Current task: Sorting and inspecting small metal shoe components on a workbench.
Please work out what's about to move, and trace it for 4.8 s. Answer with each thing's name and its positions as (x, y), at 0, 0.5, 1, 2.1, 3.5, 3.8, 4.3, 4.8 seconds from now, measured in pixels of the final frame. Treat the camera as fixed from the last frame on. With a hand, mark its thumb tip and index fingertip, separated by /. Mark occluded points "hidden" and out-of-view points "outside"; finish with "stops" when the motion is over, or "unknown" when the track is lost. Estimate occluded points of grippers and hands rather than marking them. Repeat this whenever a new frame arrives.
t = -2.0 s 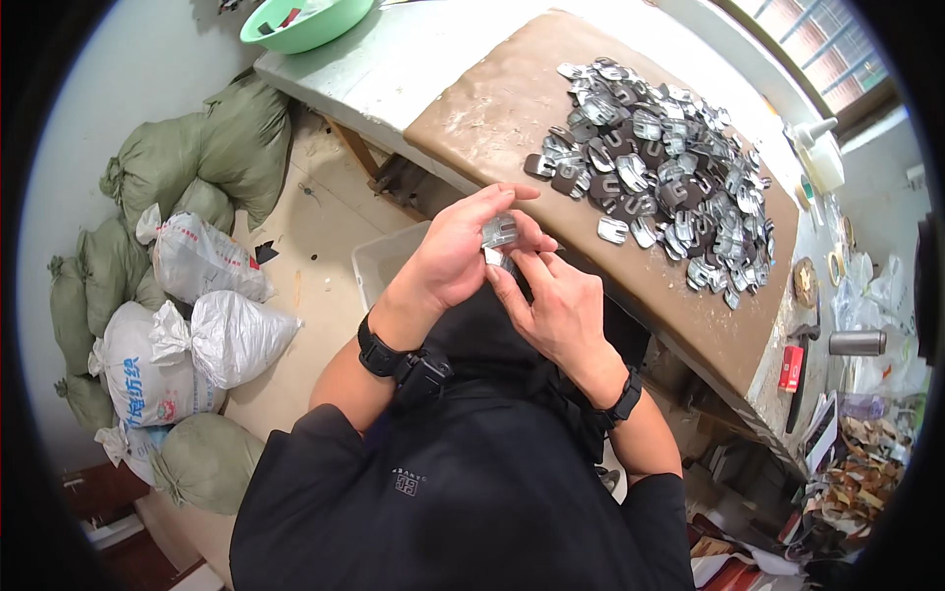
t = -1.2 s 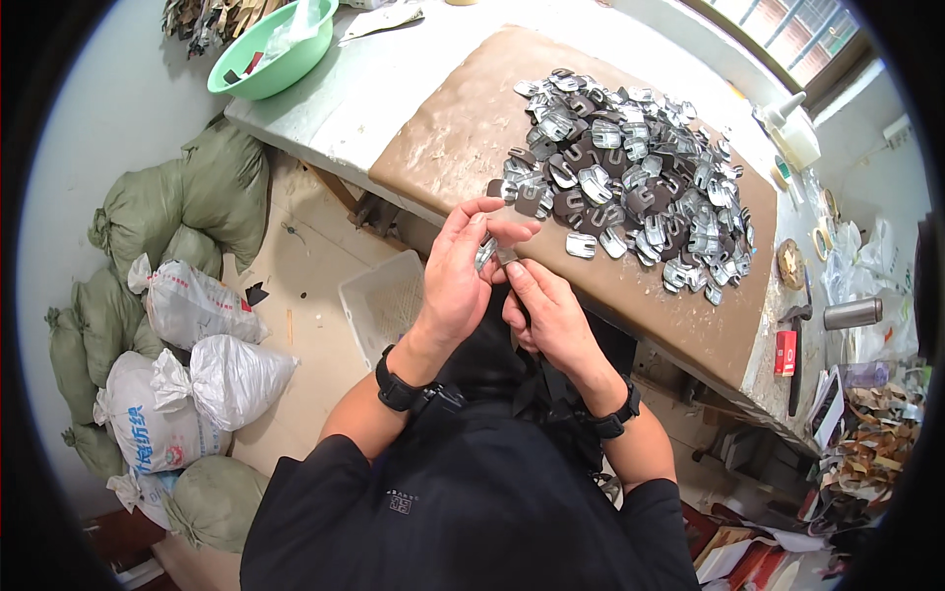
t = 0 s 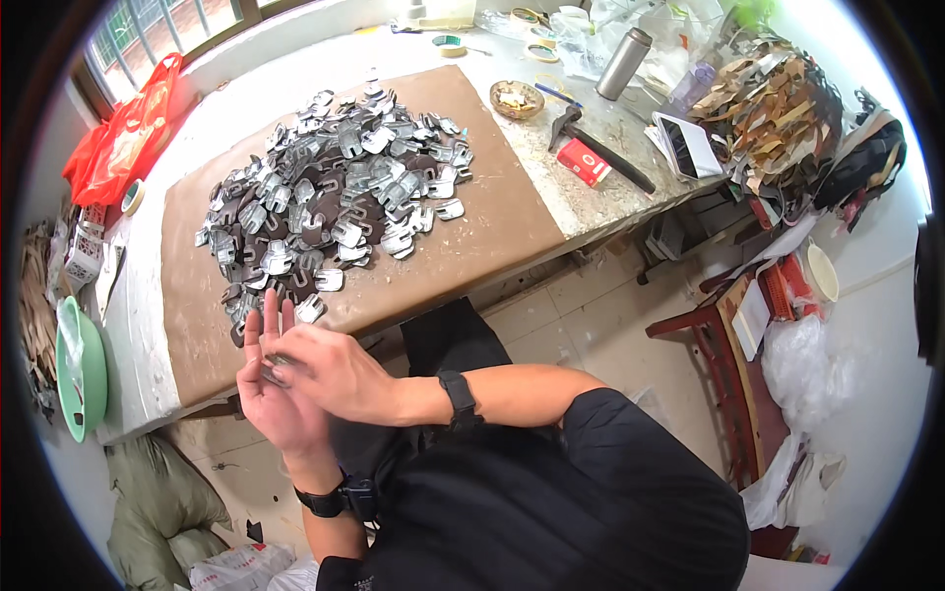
small metal shoe plate: (272, 372) (311, 355) (309, 351) (285, 364) (259, 486) hidden hidden hidden
black-handled trimming knife: (281, 359) (297, 357) (287, 400) (269, 405) (446, 209) (467, 194) hidden hidden
left hand: (249, 356)/(254, 311) (249, 345)/(264, 319) (231, 369)/(237, 339) (212, 411)/(206, 383) (229, 471)/(229, 459) (226, 458)/(224, 448) (320, 317)/(308, 302) (321, 233)/(323, 227)
right hand: (284, 374)/(277, 355) (301, 369)/(290, 353) (288, 417)/(303, 389) (271, 400)/(285, 427) (441, 216)/(450, 211) (466, 198)/(474, 192) (404, 226)/(400, 203) (368, 245)/(357, 216)

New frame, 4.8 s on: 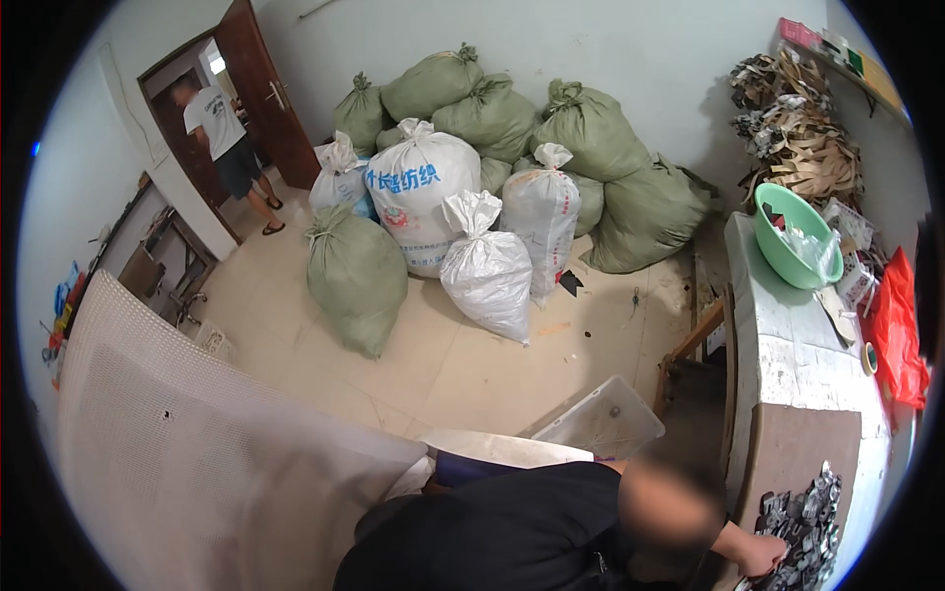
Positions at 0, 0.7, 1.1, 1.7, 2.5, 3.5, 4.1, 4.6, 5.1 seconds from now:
stack of metal shoe plates: hidden hidden hidden hidden (723, 583) outside outside outside outside
left hand: (763, 572)/(764, 571) (764, 585)/outside outside (771, 578)/(760, 587) (747, 581)/outside outside outside outside outside

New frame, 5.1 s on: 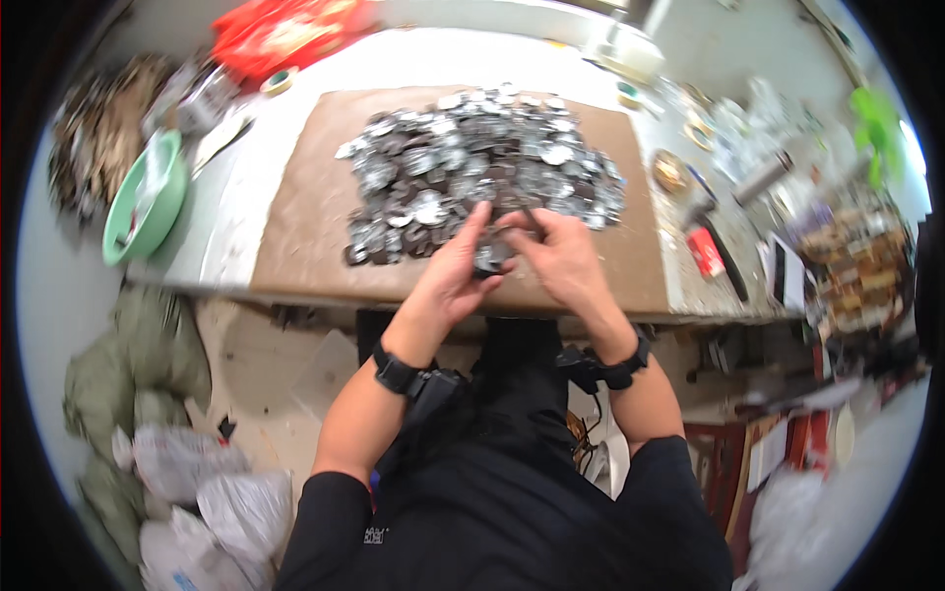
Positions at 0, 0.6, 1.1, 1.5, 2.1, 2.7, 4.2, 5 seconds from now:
black-handled trimming knife: (532, 222) hidden hidden hidden hidden (419, 307) (416, 293) (427, 281)
stack of metal shoe plates: (492, 256) (447, 276) (429, 278) (413, 280) (391, 283) (387, 280) (384, 285) (403, 292)
left hand: (483, 206)/(503, 221) (435, 229)/(464, 227) (369, 218)/(401, 251) (385, 216)/(408, 249) (373, 252)/(386, 253) (368, 245)/(389, 253) (371, 253)/(383, 264) (384, 262)/(402, 268)
right hand: (511, 233)/(505, 224) (448, 244)/(457, 229) (386, 308)/(375, 274) (408, 288)/(401, 260) (388, 309)/(390, 258) (414, 322)/(433, 306) (412, 309)/(419, 287) (417, 296)/(426, 272)

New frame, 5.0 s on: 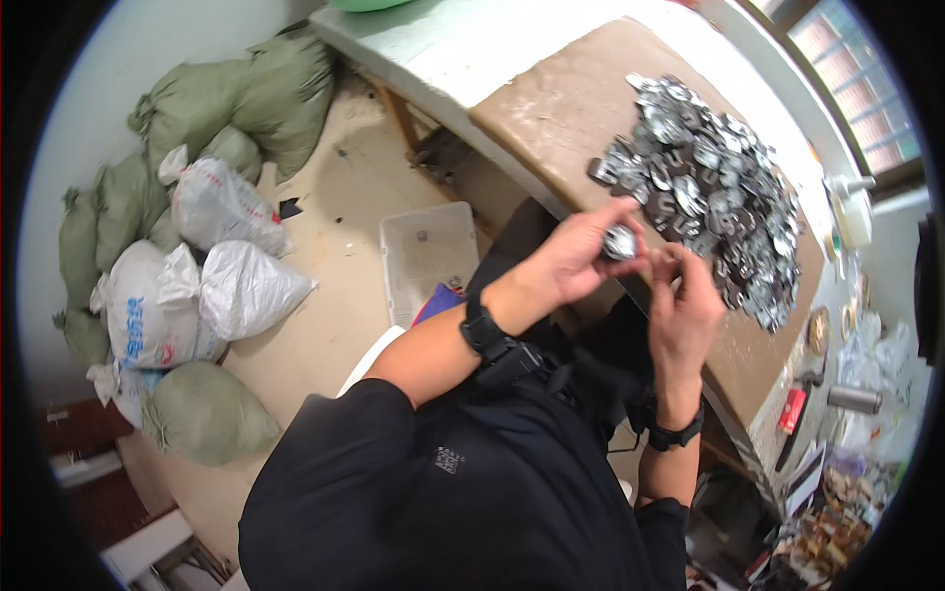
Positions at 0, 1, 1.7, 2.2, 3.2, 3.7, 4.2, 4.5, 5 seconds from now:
black-handled trimming knife: (660, 257) (616, 252) (598, 243) (507, 214) (572, 259) (669, 283) (652, 263) (662, 267) (677, 273)
stack of metal shoe plates: (620, 242) (612, 228) (585, 219) (475, 197) (570, 229) (669, 249) (657, 236) (603, 215) (636, 222)
left hand: (627, 205)/(637, 224) (621, 190)/(628, 208) (587, 178)/(596, 195) (485, 184)/(501, 188) (597, 198)/(612, 201) (697, 216)/(704, 233) (672, 200)/(684, 215) (621, 174)/(635, 181) (619, 149)/(622, 169)
right hand: (645, 261)/(662, 248) (612, 256)/(607, 268) (595, 249)/(594, 250) (464, 223)/(481, 185) (566, 267)/(584, 261) (661, 285)/(674, 283) (649, 268)/(642, 279) (634, 259)/(618, 254) (605, 229)/(584, 237)

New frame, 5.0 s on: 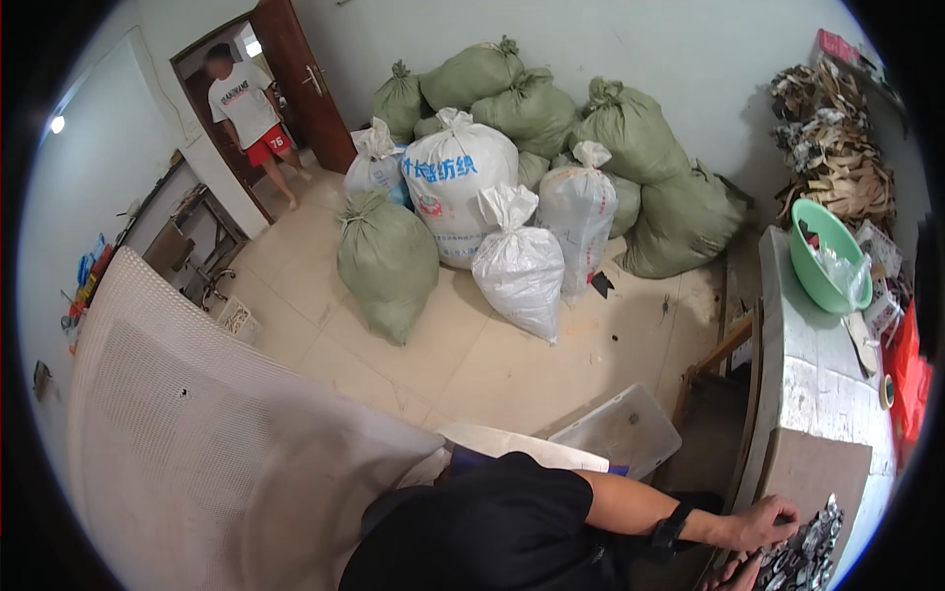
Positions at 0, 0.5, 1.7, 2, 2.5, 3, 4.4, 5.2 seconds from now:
stack of metal shoe plates: (757, 564) (759, 583) outside outside outside outside outside outside
left hand: (796, 524)/(784, 535) (785, 570)/(777, 580) outside (769, 586)/outside (765, 580)/outside outside outside outside
right hand: (752, 551)/(739, 545) outside outside outside outside outside outside outside

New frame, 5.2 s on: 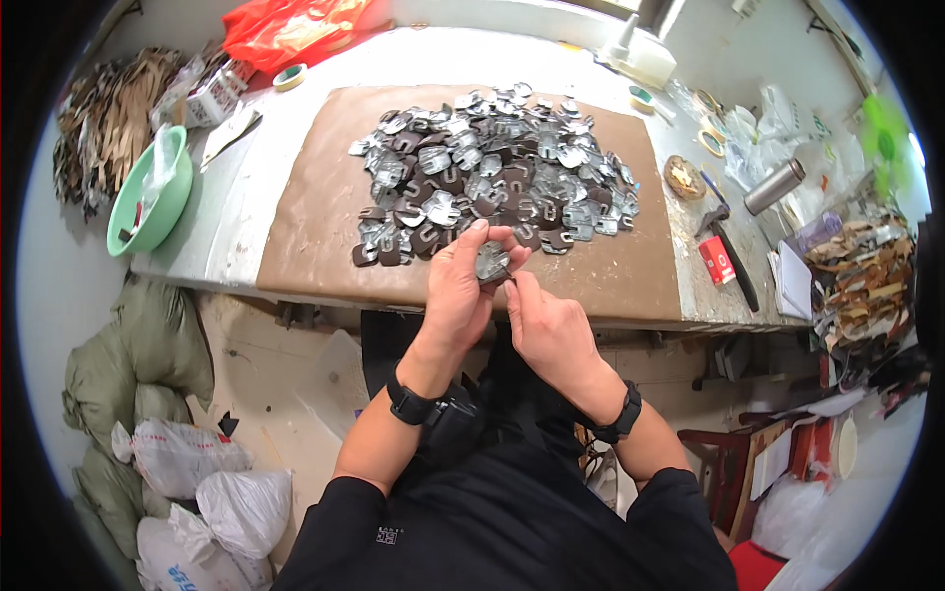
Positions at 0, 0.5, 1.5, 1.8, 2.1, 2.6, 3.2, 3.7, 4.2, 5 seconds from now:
black-handled trimming knife: (511, 278) (496, 282) (465, 292) (462, 288) (477, 281) (491, 266) (491, 283) (491, 298) (466, 320) hidden
stack of metal shoe plates: (490, 263) (375, 290) (453, 264) (440, 257) (448, 261) (454, 257) (491, 285) (469, 267) (450, 279) (418, 244)
left hand: (477, 223)/(502, 234) (362, 262)/(394, 256) (440, 219)/(472, 235) (415, 221)/(448, 226) (425, 228)/(460, 227) (426, 223)/(460, 224) (483, 239)/(507, 253) (468, 236)/(484, 229) (446, 234)/(467, 246) (387, 208)/(410, 221)
right hand: (503, 295)/(511, 282) (370, 318)/(365, 286) (452, 301)/(470, 291) (467, 293)/(467, 305) (482, 280)/(462, 296) (479, 287)/(490, 272) (500, 283)/(500, 248) (481, 308)/(499, 294) (464, 328)/(452, 291) (417, 291)/(417, 265)

